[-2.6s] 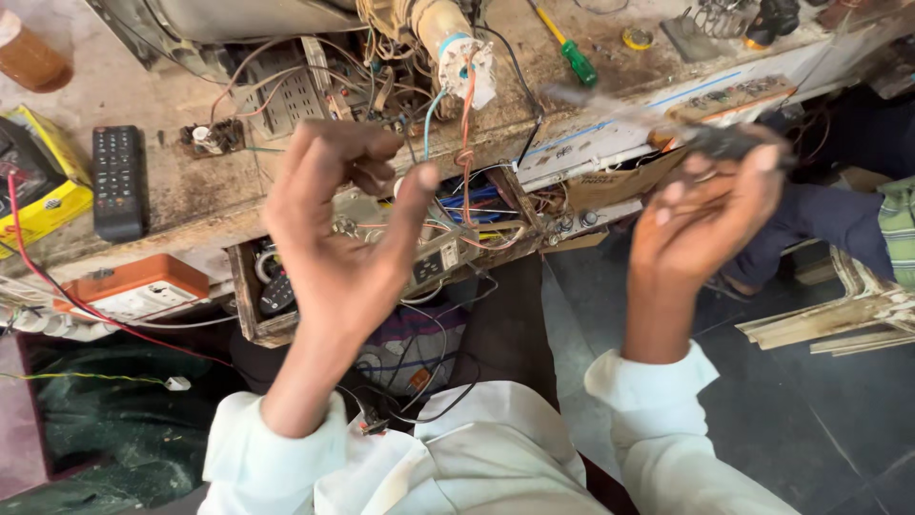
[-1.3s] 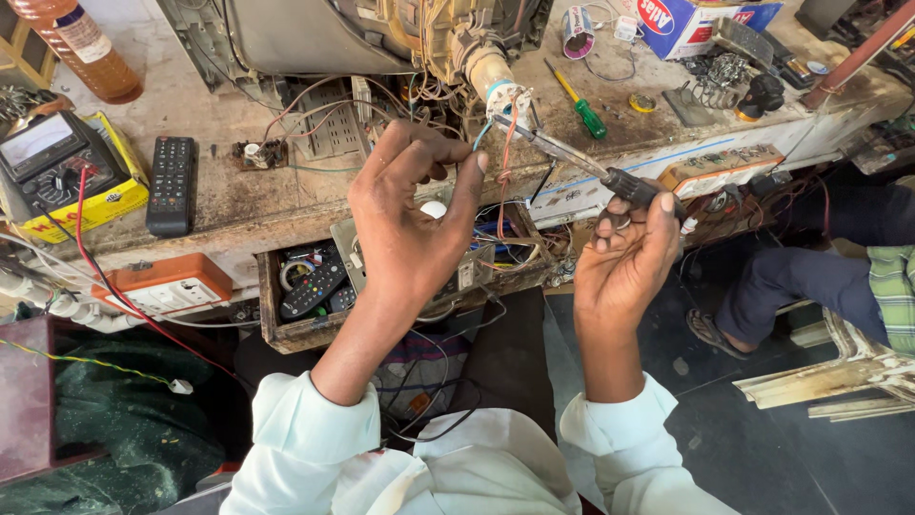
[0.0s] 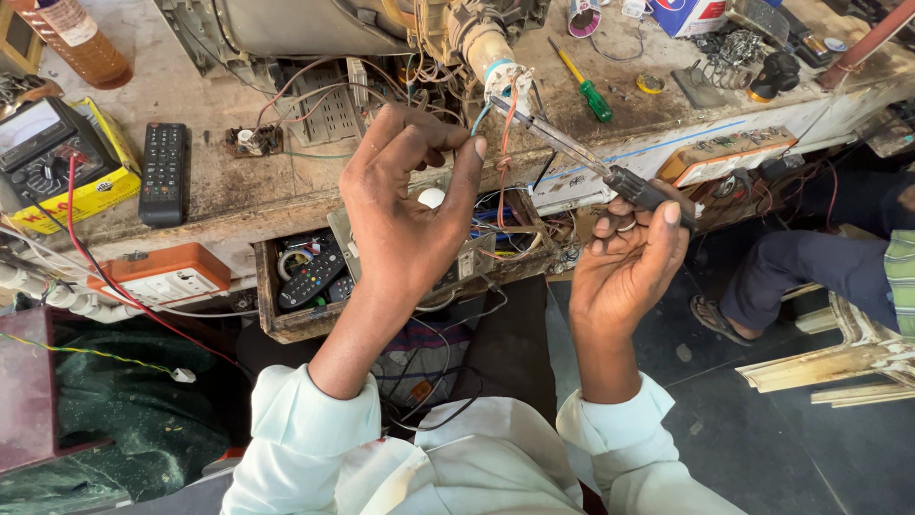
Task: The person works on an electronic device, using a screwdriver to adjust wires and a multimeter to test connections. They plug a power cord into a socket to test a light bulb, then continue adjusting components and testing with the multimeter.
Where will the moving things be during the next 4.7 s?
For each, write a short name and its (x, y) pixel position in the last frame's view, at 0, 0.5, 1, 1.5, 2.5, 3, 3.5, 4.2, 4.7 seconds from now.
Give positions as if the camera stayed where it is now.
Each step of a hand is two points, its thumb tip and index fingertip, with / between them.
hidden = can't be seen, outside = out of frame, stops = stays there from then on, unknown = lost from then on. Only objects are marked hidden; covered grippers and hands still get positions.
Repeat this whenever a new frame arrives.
soldering iron with black handle: (603, 170) (609, 160) (627, 156) (710, 147) (679, 165) (677, 159) (667, 173) (855, 81) (834, 80)
light blue wire: (476, 126) (485, 115) (492, 115) (538, 96) (521, 141) (519, 143) (520, 148) (517, 76) (512, 70)
left hand: (473, 143)/(458, 145) (483, 131)/(469, 136) (491, 129)/(479, 130) (555, 107)/(545, 115) (555, 94)/(546, 99) (555, 92)/(546, 95) (555, 92)/(547, 99) (549, 73)/(540, 85) (560, 61)/(548, 75)
right hand: (678, 213)/(653, 199) (684, 197)/(659, 175) (705, 197)/(682, 173) (803, 202)/(771, 179) (738, 233)/(777, 198) (731, 223)/(765, 193) (719, 240)/(762, 213) (879, 124)/(883, 110) (832, 55)/(823, 63)

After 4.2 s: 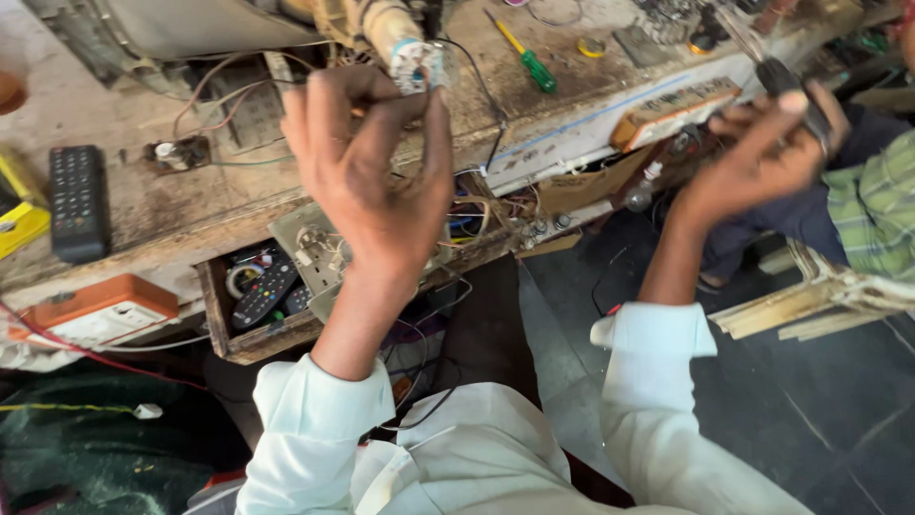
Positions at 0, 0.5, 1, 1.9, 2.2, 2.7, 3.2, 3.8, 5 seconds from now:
soldering iron with black handle: (765, 64) (756, 55) hidden hidden hidden hidden hidden hidden (670, 72)
power cord with orange plug: (403, 386) (403, 386) (402, 380) (400, 371) (413, 360) (381, 352) (168, 347) (163, 308) (158, 310)
light blue wire: (426, 83) (419, 78) hidden hidden hidden hidden hidden (456, 138) (456, 138)
left hand: (435, 95)/(425, 111) (443, 83)/(429, 102) (380, 203)/(360, 203) (340, 415)/(327, 399) (372, 398)/(378, 401) (393, 374)/(394, 366) (177, 365)/(165, 374) (158, 320)/(163, 330) (171, 314)/(169, 333)
right hand: (789, 109)/(794, 92) (752, 30)/(745, 38) (620, 134)/(611, 139) (413, 405)/(408, 389) (434, 352)/(436, 351) (429, 402)/(417, 411) (424, 384)/(408, 373) (430, 352)/(424, 349) (444, 362)/(436, 359)

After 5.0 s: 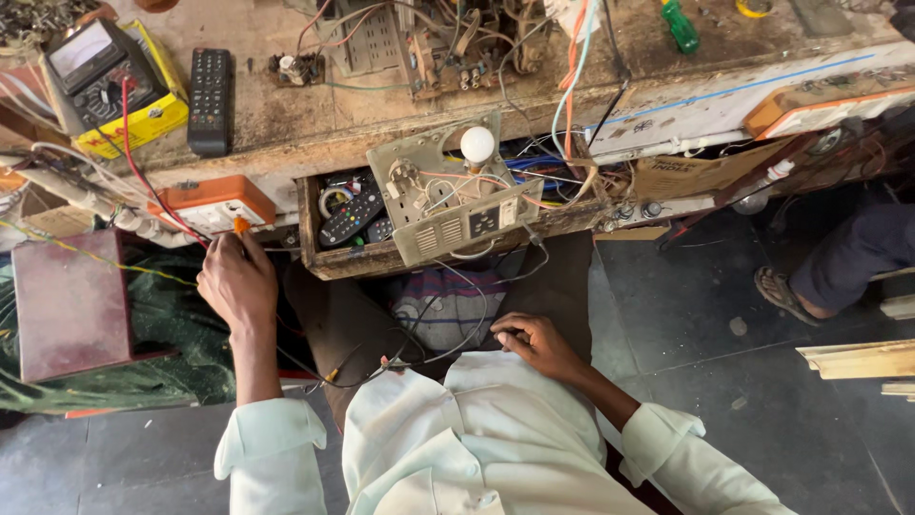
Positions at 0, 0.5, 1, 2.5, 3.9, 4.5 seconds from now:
left hand: (247, 232)/(244, 251) (239, 235)/(227, 240) (237, 231)/(223, 236) (238, 240)/(230, 247) stops

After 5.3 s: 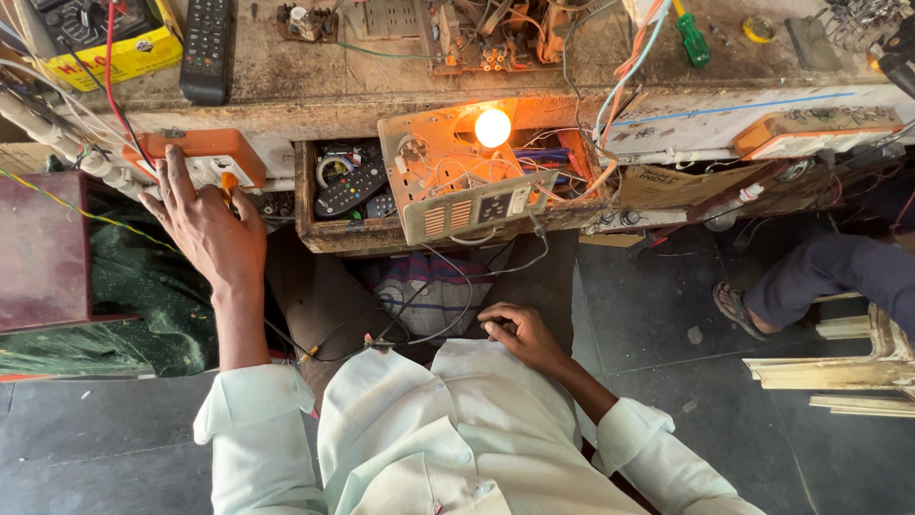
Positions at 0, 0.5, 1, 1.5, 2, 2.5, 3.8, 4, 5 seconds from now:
left hand: (233, 200)/(226, 206) (235, 190)/(226, 198) (204, 176)/(197, 161) (197, 180)/(189, 150) (197, 185)/(194, 154) (197, 180)/(192, 155) (201, 185)/(194, 159) (202, 188)/(193, 161) (211, 193)/(197, 155)

